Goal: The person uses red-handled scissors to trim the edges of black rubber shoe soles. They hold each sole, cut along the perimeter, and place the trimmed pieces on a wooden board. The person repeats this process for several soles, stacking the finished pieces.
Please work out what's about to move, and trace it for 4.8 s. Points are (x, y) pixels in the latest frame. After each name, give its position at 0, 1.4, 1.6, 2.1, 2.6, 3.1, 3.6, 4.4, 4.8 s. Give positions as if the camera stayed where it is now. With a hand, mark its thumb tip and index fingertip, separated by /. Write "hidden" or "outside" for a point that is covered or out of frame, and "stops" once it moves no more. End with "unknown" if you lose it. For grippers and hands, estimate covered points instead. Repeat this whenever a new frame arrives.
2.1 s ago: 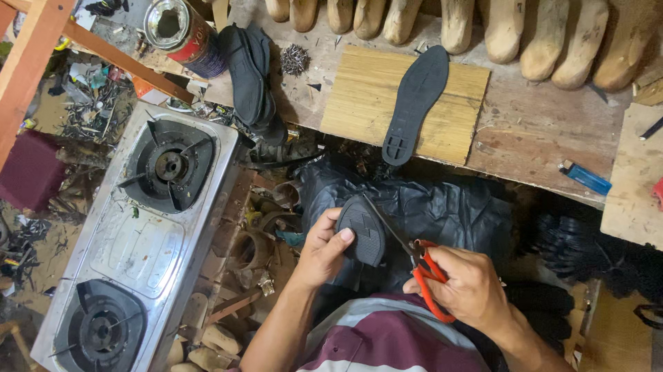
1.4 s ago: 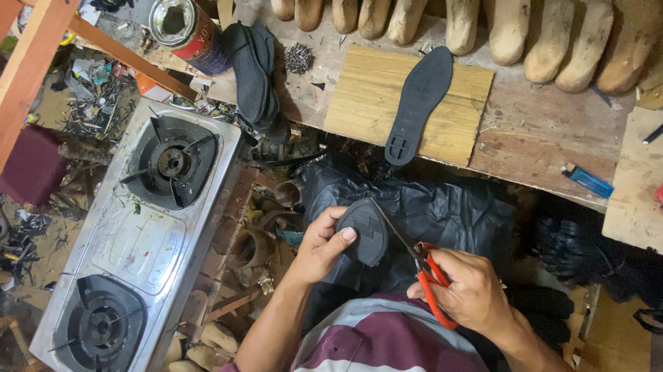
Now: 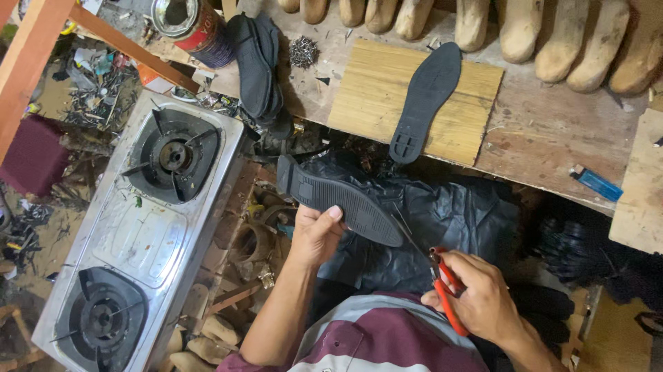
red-handled scissors: (435, 269) (427, 280) (428, 283) (427, 281) (429, 270) (461, 222) (507, 132) (506, 129) (466, 211)
black rubber shoe sole: (338, 203) (356, 232) (357, 233) (357, 231) (354, 218) (414, 235) (464, 130) (464, 116) (464, 116)
black rubber shoe sole: (426, 101) (426, 101) (426, 101) (426, 101) (426, 101) (426, 101) (424, 97) (410, 101) (410, 101)
left hand: (337, 210)/(340, 196) (351, 241)/(355, 223) (350, 243)/(357, 225) (350, 243)/(357, 225) (360, 238)/(367, 227) (397, 225)/(416, 193) (418, 158)/(433, 136) (372, 134)/(365, 104) (276, 91)/(258, 81)
right hand: (421, 296)/(435, 259) (412, 315)/(434, 286) (412, 317)/(436, 287) (413, 311)/(431, 279) (422, 290)/(429, 279) (429, 252)/(438, 234) (469, 134)/(482, 122) (469, 140)/(484, 135) (443, 231)/(453, 217)

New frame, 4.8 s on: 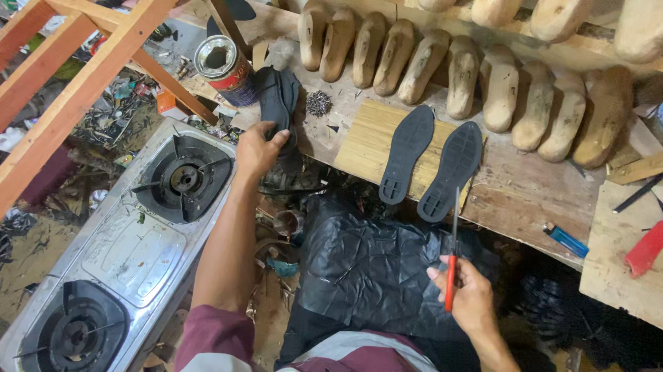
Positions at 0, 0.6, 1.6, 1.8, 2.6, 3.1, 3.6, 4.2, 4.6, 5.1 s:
red-handled scissors: (453, 256) (432, 268) (410, 266) (403, 284) (399, 300) (397, 300) (397, 298) (395, 292) (396, 291) (405, 294)
black rubber shoe sole: (273, 109) (276, 112) (368, 244) (351, 230) (358, 255) (358, 261) (356, 260) (361, 265) (361, 265) (356, 266)
left hand: (290, 130)/(274, 119) (274, 109)/(266, 110) (360, 241)/(358, 228) (336, 235)/(335, 222) (340, 252)/(342, 235) (346, 257)/(348, 239) (343, 258)/(346, 242) (349, 266)/(354, 251) stops
right hand: (431, 273)/(440, 261) (414, 287)/(424, 275) (390, 284)/(405, 272) (389, 308)/(406, 281) (385, 328)/(404, 302) (382, 328)/(403, 307) (381, 325)/(403, 307) (378, 320)/(401, 286) (380, 320)/(404, 288) (390, 323)/(409, 291)

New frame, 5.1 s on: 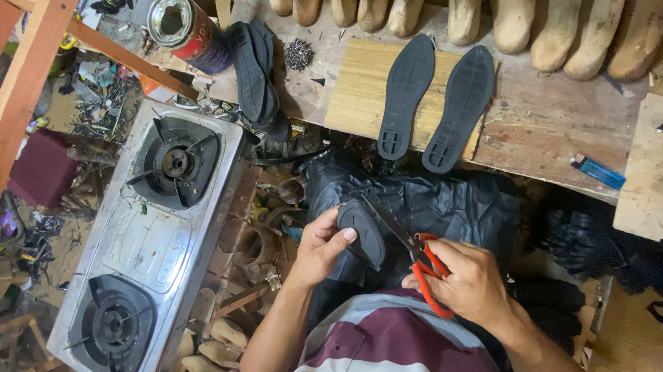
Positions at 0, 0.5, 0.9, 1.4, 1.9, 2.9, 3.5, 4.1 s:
red-handled scissors: (416, 254) (419, 259) (428, 258) (435, 268) (431, 275) (422, 229) (419, 263) (424, 275)
black rubber shoe sole: (362, 232) (362, 232) (357, 235) (354, 239) (361, 251) (387, 248) (320, 210) (324, 210)
left hand: (352, 234)/(357, 210) (355, 235)/(361, 210) (347, 235)/(356, 209) (346, 240)/(355, 206) (355, 257)/(370, 205) (375, 261)/(374, 229) (334, 219)/(325, 193) (332, 225)/(323, 196)
right hand: (403, 285)/(421, 251) (408, 291)/(428, 261) (418, 293)/(431, 252) (431, 309)/(442, 267) (430, 314)/(436, 270) (407, 256)/(416, 240) (407, 289)/(421, 262) (413, 302)/(428, 280)

